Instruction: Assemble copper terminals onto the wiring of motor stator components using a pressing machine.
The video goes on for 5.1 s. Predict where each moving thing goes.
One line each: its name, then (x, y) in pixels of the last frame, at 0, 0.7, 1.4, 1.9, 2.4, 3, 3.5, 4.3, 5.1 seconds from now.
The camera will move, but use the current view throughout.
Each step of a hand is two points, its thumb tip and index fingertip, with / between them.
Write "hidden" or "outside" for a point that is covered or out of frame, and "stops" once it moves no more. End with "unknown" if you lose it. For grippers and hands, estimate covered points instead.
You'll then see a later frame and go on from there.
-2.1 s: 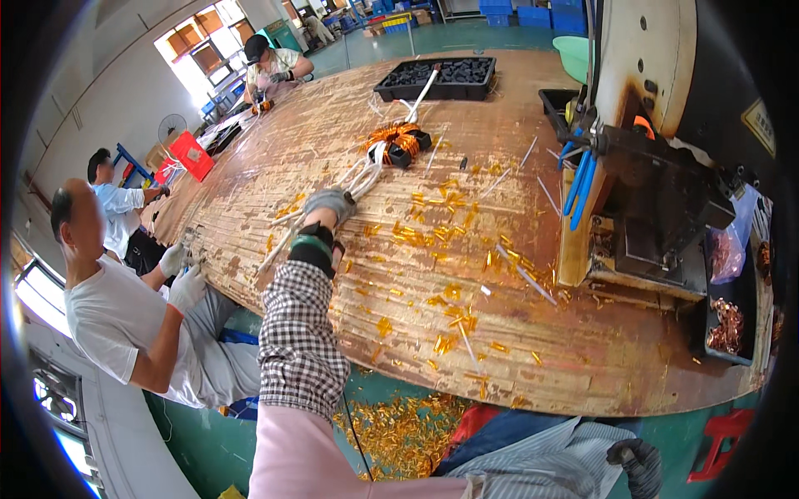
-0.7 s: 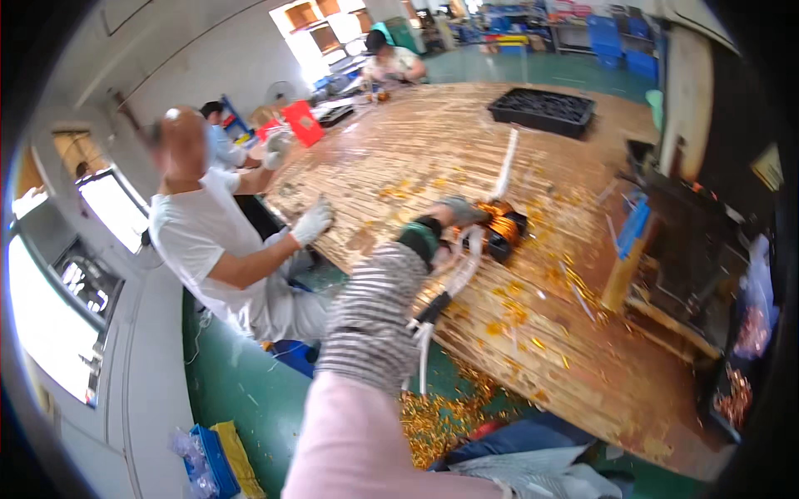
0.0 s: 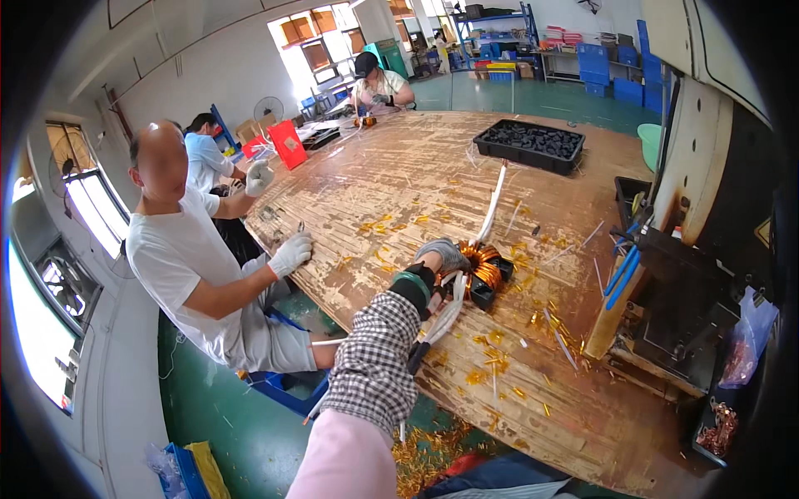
copper wire coil with white leads: (482, 271) (389, 270) (549, 426) (561, 353) (555, 341) (537, 326) (538, 331) (535, 327) (510, 281)
left hand: (467, 252)/(451, 253) (374, 273)/(348, 233) (531, 449)/(574, 432) (564, 348)/(595, 347) (545, 329)/(571, 315) (439, 259)/(452, 272) (459, 215)/(465, 231) (463, 204)/(461, 212) (554, 371)/(581, 327)
right hand: outside (546, 495)/(558, 462) (679, 480)/(682, 461) (629, 462)/(626, 444) (649, 455)/(640, 437) (645, 449)/(628, 433) (632, 457)/(615, 454) (630, 462)/(613, 460) (606, 399)/(595, 415)

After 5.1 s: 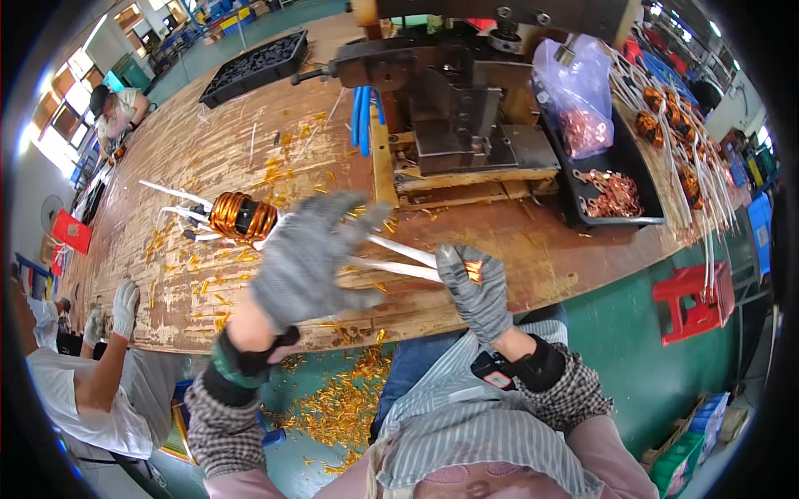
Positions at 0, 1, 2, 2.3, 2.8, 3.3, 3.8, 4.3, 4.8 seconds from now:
copper wire coil with white leads: (243, 218) (251, 228) (257, 216) (256, 222) (302, 221) (268, 234) (253, 230) (254, 225) (249, 220)
copper ring terminal: hidden hidden hidden hidden (589, 168) (601, 180) (481, 246) (479, 247) (470, 243)
left hand: (358, 265)/(351, 205) (392, 254)/(381, 237) (368, 238)/(353, 243) (377, 274)/(365, 232) (416, 254)/(432, 236) (467, 256)/(467, 237) (439, 250)/(442, 231) (444, 251)/(444, 233) (401, 246)/(407, 226)
right hand: (440, 252)/(446, 273) (442, 278)/(471, 276) (453, 281)/(437, 285) (593, 180)/(594, 165) (593, 174)/(601, 169) (597, 180)/(597, 175) (494, 242)/(487, 233) (493, 241)/(479, 235) (487, 244)/(478, 234)

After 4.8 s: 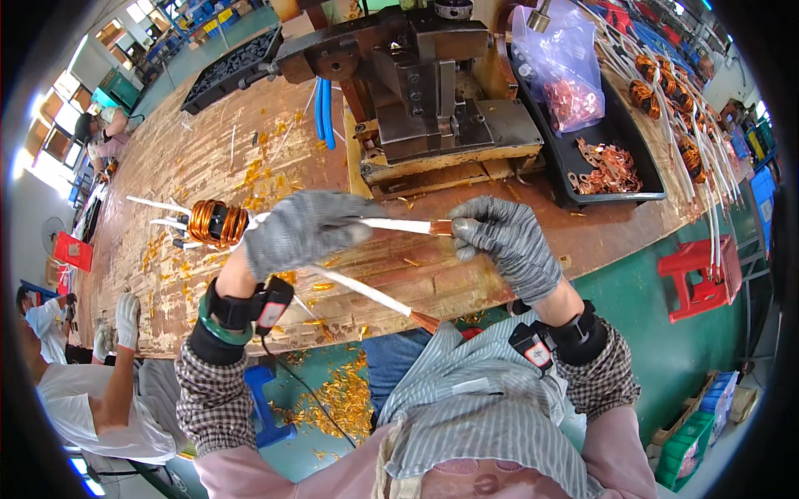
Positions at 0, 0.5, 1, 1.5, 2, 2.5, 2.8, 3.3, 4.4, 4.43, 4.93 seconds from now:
copper wire coil with white leads: (217, 223) (219, 211) (227, 197) (233, 180) (237, 177) (238, 173) (233, 178) (238, 178) (241, 232) (250, 229) (243, 203)
copper ring terminal: (444, 228) (444, 180) (456, 137) (447, 126) (441, 118) (442, 116) (439, 117) (442, 132) hidden hidden hidden
left hand: (369, 236)/(377, 214) (366, 185)/(362, 183) (376, 154)/(369, 156) (370, 141)/(361, 151) (355, 138)/(355, 144) (355, 136)/(354, 143) (359, 135)/(354, 143) (367, 146)/(360, 157) (294, 263)/(289, 200) (292, 263)/(285, 202) (324, 238)/(302, 204)
right hand: (462, 228)/(453, 218) (466, 180)/(459, 167) (482, 130)/(471, 119) (472, 116)/(461, 107) (455, 106)/(447, 100) (459, 109)/(451, 104) (506, 93)/(496, 95) (572, 138)/(560, 134) (464, 215)/(477, 230) (467, 215)/(481, 228) (483, 234)/(482, 240)

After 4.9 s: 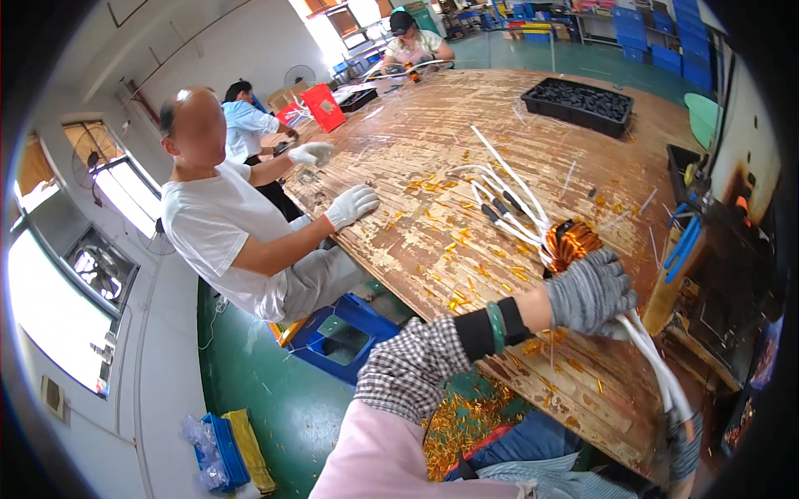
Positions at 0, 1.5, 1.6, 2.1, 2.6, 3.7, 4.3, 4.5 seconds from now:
copper wire coil with white leads: (573, 247) (574, 258) (571, 256) (567, 257) (571, 263) (639, 293) (652, 301) (646, 297)
copper ring terminal: hidden hidden (690, 414) (694, 436) (665, 435) stops
left hand: (615, 337)/(623, 300) (646, 354)/(637, 328) (640, 360)/(636, 329) (646, 342)/(647, 332) (666, 388)/(672, 365) (673, 405)/(679, 397) (685, 393)/(689, 385) (680, 394)/(683, 384)
right hand: (673, 418)/(667, 420) (651, 427)/(673, 395) (658, 420)/(666, 404) (687, 371)/(690, 366) (688, 377)/(693, 373) (725, 418)/(731, 401) unknown

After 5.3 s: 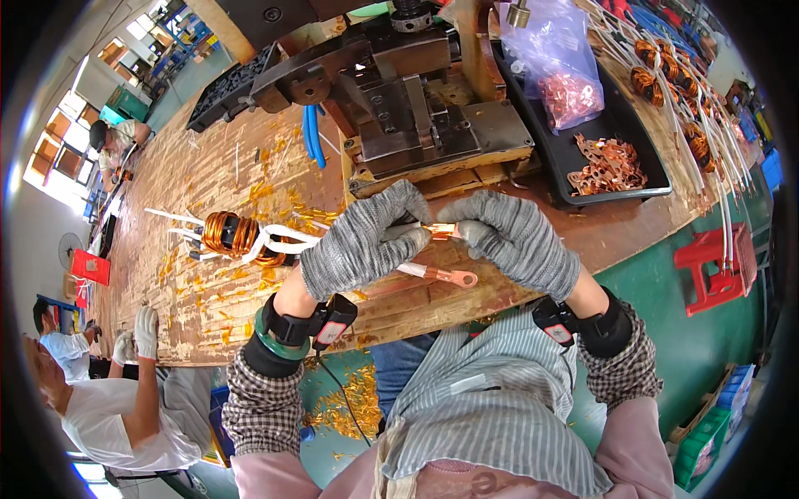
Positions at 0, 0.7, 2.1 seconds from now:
copper ring terminal: (454, 277) (476, 261) (482, 208)
copper ring terminal: (447, 231) (471, 221) (444, 247)
left hand: (421, 237)/(419, 223) (362, 251)/(361, 229) (233, 228)/(223, 215)
right hand: (461, 235)/(450, 218) (478, 223)/(476, 215) (461, 252)/(460, 239)

